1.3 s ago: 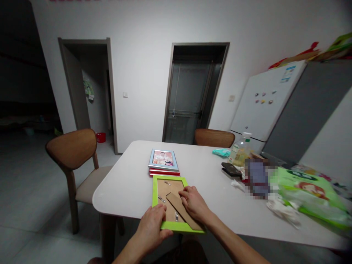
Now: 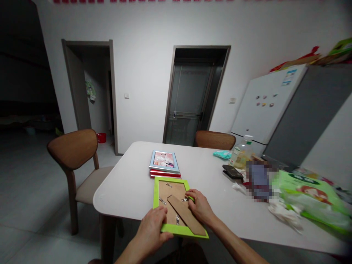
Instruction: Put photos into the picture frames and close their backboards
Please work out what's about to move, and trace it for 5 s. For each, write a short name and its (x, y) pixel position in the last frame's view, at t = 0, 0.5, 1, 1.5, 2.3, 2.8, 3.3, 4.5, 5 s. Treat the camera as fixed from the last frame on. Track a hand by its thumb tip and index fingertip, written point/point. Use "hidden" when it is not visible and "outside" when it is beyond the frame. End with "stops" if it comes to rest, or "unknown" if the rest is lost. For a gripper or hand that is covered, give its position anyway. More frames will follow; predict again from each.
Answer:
green picture frame: (175, 205) (175, 205) (174, 204) (175, 206) (174, 204) (174, 205) (188, 180) (216, 200) (216, 200)
left hand: (170, 237)/(169, 213) (170, 238)/(168, 216) (170, 239)/(168, 219) (169, 239)/(169, 217) (168, 239)/(168, 212) (186, 241)/(187, 219) (193, 196)/(185, 185) (165, 180)/(159, 171) (158, 171)/(156, 165)
right hand: (191, 200)/(184, 196) (186, 200)/(180, 199) (165, 203)/(163, 209) (167, 194)/(164, 194) (170, 180)/(171, 182) (192, 187)/(190, 190) (193, 193)/(186, 191) (179, 171)/(180, 169) (179, 165)/(179, 164)

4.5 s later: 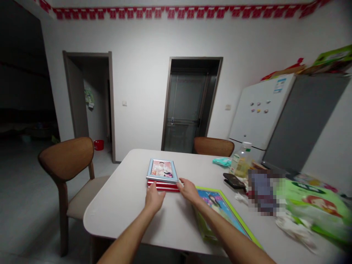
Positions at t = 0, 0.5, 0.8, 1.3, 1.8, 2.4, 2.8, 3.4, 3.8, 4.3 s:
light blue picture frame: (162, 170) (165, 170) (171, 177) (167, 213) (168, 220) stops
brown backboard of the blue frame: hidden hidden hidden (170, 212) (168, 219) stops
pink couple photo with cream back: (162, 169) (164, 169) (170, 175) hidden hidden hidden hidden hidden hidden hidden
left hand: (163, 192)/(157, 182) (156, 182)/(153, 175) (164, 189)/(161, 182) (160, 205)/(162, 194) (149, 220)/(146, 202) (147, 226)/(144, 206) stops
right hand: (179, 181)/(180, 180) (178, 175)/(178, 173) (179, 178)/(176, 180) (174, 254)/(159, 219) (157, 258)/(148, 229) (180, 212)/(176, 216) (159, 219)/(156, 221) (152, 216)/(151, 219) (165, 223)/(159, 222) (165, 234)/(161, 233)

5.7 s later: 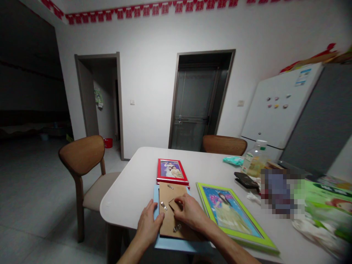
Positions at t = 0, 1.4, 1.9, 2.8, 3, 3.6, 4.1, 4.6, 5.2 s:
light blue picture frame: (178, 219) (179, 211) (181, 215) stops
brown backboard of the blue frame: (177, 210) (131, 208) (131, 208) (131, 208) (131, 208) (131, 208) (131, 208) (131, 208) (143, 204)
pink couple photo with cream back: hidden (176, 202) (152, 208) (153, 207) (157, 190) (184, 212) (180, 212) (178, 214) (181, 213)
left hand: (162, 214)/(159, 204) (187, 228)/(192, 214) (139, 217)/(138, 205) (149, 235)/(157, 210) (150, 213)/(156, 196) (164, 226)/(162, 207) (170, 243)/(174, 225) (141, 236)/(149, 209) (132, 226)/(137, 208)
right hand: (178, 210)/(174, 206) (189, 196)/(189, 185) (195, 205)/(193, 198) (164, 204)/(164, 188) (165, 189)/(167, 178) (195, 201)/(190, 190) (189, 199)/(185, 190) (178, 201)/(176, 194) (152, 223)/(148, 202)

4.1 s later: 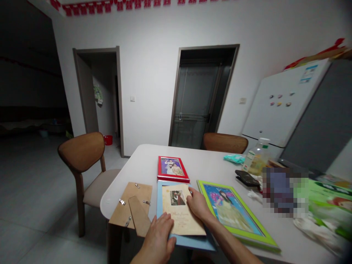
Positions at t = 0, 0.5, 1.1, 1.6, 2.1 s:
brown backboard of the blue frame: (133, 205) (132, 206) (144, 202) (181, 211) (181, 211)
left hand: (171, 240)/(174, 222) (141, 233)/(149, 206) (132, 223)/(138, 205) (175, 237)/(176, 217) (179, 248)/(175, 221)
right hand: (190, 196)/(185, 187) (179, 198)/(176, 192) (153, 220)/(149, 199) (200, 231)/(189, 217) (194, 225)/(187, 216)

